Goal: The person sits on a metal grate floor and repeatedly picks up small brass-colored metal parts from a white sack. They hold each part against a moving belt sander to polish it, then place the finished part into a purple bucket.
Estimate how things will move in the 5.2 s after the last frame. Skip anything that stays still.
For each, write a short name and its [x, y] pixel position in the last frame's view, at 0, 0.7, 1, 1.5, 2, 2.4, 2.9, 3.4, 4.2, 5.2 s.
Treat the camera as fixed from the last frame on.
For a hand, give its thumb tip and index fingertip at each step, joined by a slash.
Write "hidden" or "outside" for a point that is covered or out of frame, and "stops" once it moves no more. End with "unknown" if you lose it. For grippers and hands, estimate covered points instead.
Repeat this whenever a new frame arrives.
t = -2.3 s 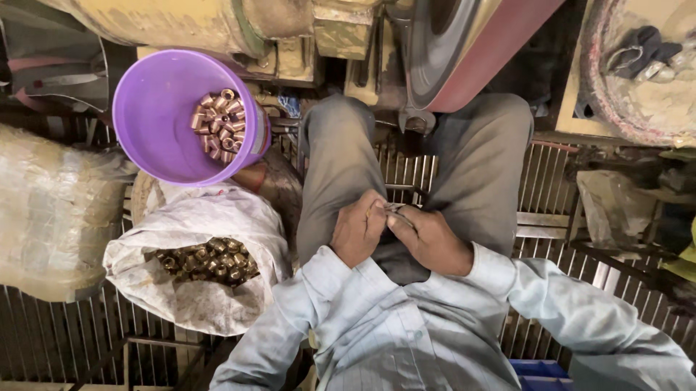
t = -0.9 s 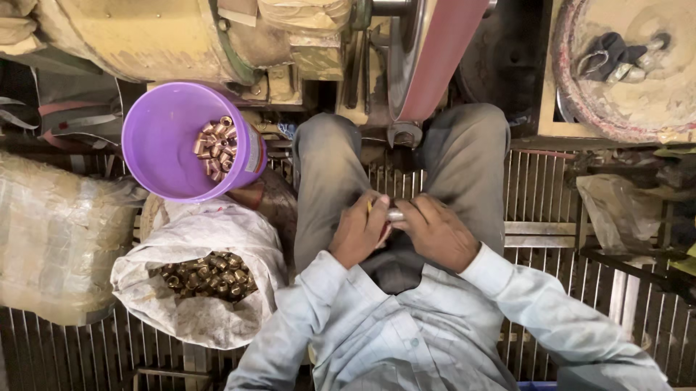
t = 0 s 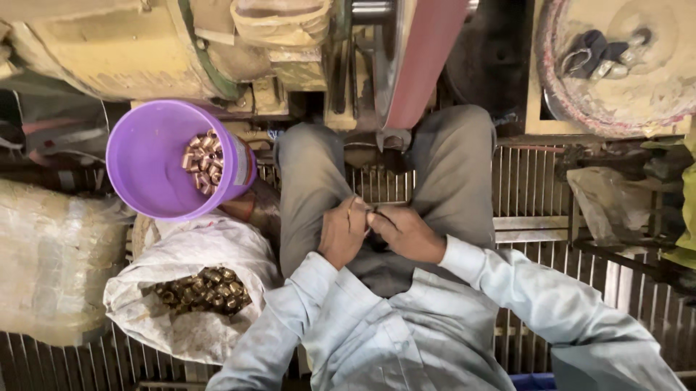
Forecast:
tape-wrapped holder rod: hidden [483, 174] [488, 169] [480, 173] [433, 215] [417, 212] [410, 152] [408, 139] stops
small brass fitting: hidden [474, 164] [480, 160] [469, 162] [413, 212] [399, 212] [393, 151] [389, 138] stops
yellow and red finger pad: hidden [270, 214] [286, 230] [287, 225] [356, 221] [392, 221] [388, 159] [387, 151] stops
left hand: [359, 200]/[365, 210] [270, 213]/[260, 202] [300, 238]/[282, 211] [299, 236]/[279, 207] [358, 232]/[357, 201] [396, 225]/[398, 202] [392, 162]/[401, 154] [390, 147]/[398, 148] stops
right hand: [373, 220]/[373, 224] [488, 179]/[481, 190] [492, 173]/[488, 188] [483, 180]/[473, 181] [436, 231]/[432, 207] [425, 224]/[418, 198] [415, 159]/[416, 141] [412, 146]/[412, 130] [410, 141]/[407, 132] [413, 138]/[409, 132]

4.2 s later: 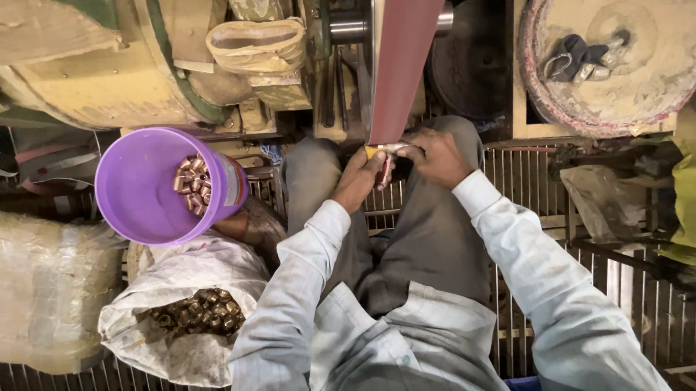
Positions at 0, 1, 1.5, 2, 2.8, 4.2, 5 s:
tape-wrapped holder rod: [400, 148] [397, 145] [403, 175] [403, 151] [394, 147] [396, 146] [400, 141]
small brass fitting: [383, 148] [380, 143] [387, 175] [384, 150] [380, 147] stops
yellow and red finger pad: [380, 160] [380, 158] [378, 183] [379, 164] [377, 160] stops
left hand: [381, 151]/[390, 154] [385, 156]/[393, 154] [381, 187]/[380, 164] [381, 157]/[386, 152] [379, 150]/[384, 153] stops
right hand: [402, 150]/[400, 141] [405, 147]/[402, 141] [414, 166]/[418, 185] [407, 154]/[403, 143] [400, 142]/[408, 146] [404, 133]/[409, 157] [403, 149]/[403, 134]

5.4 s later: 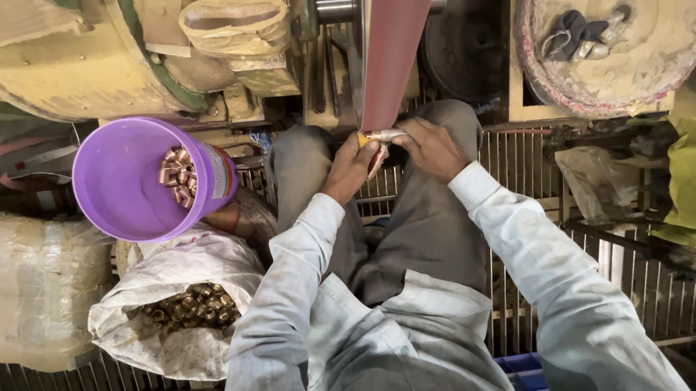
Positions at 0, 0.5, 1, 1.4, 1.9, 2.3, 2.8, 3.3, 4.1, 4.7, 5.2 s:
tape-wrapped holder rod: [393, 135] [391, 135] [395, 134] [406, 143] [394, 136] [389, 138] [380, 210] [361, 265] [365, 246] [363, 255] [359, 254]
small brass fitting: [375, 135] [374, 134] [376, 136] [382, 147] [374, 136] [371, 138] [359, 208] hidden hidden hidden hidden
yellow and red finger pad: [372, 150] [373, 150] [372, 151] [376, 160] [371, 152] [369, 154] [355, 223] [332, 262] hidden hidden hidden
left hand: [375, 141]/[381, 138] [376, 140]/[379, 138] [374, 142]/[378, 141] [380, 158]/[380, 144] [374, 143]/[382, 139] [375, 147]/[379, 143] [343, 220]/[360, 192] [352, 262]/[347, 256] [119, 197]/[120, 206] [208, 289]/[212, 290] [249, 280]/[250, 277]
right hand: [397, 135]/[397, 129] [399, 123]/[403, 147] [394, 118]/[408, 142] [407, 150]/[407, 139] [398, 141]/[397, 128] [395, 127]/[405, 150] [394, 208]/[397, 230] [365, 266]/[370, 288] [366, 261]/[375, 246] [363, 267]/[363, 249] [361, 266]/[363, 249]

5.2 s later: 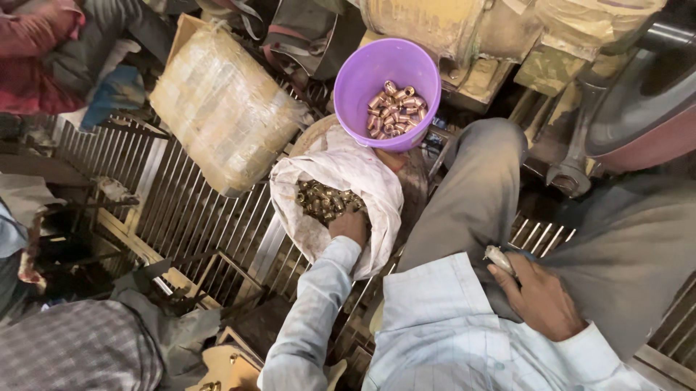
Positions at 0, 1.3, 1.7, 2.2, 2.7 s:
tape-wrapped holder rod: [499, 260] [529, 270] stops
yellow and red finger pad: hidden [475, 269] [476, 266] [487, 267] [499, 273]
left hand: [360, 220]/[361, 218] [493, 264]/[501, 249] [495, 261]/[499, 246] [506, 261]/[516, 252] [508, 263]/[520, 253]
right hand: [495, 270]/[505, 259] [529, 285]/[545, 260] [525, 286]/[535, 258] [541, 296]/[541, 260] [529, 290]/[538, 272]

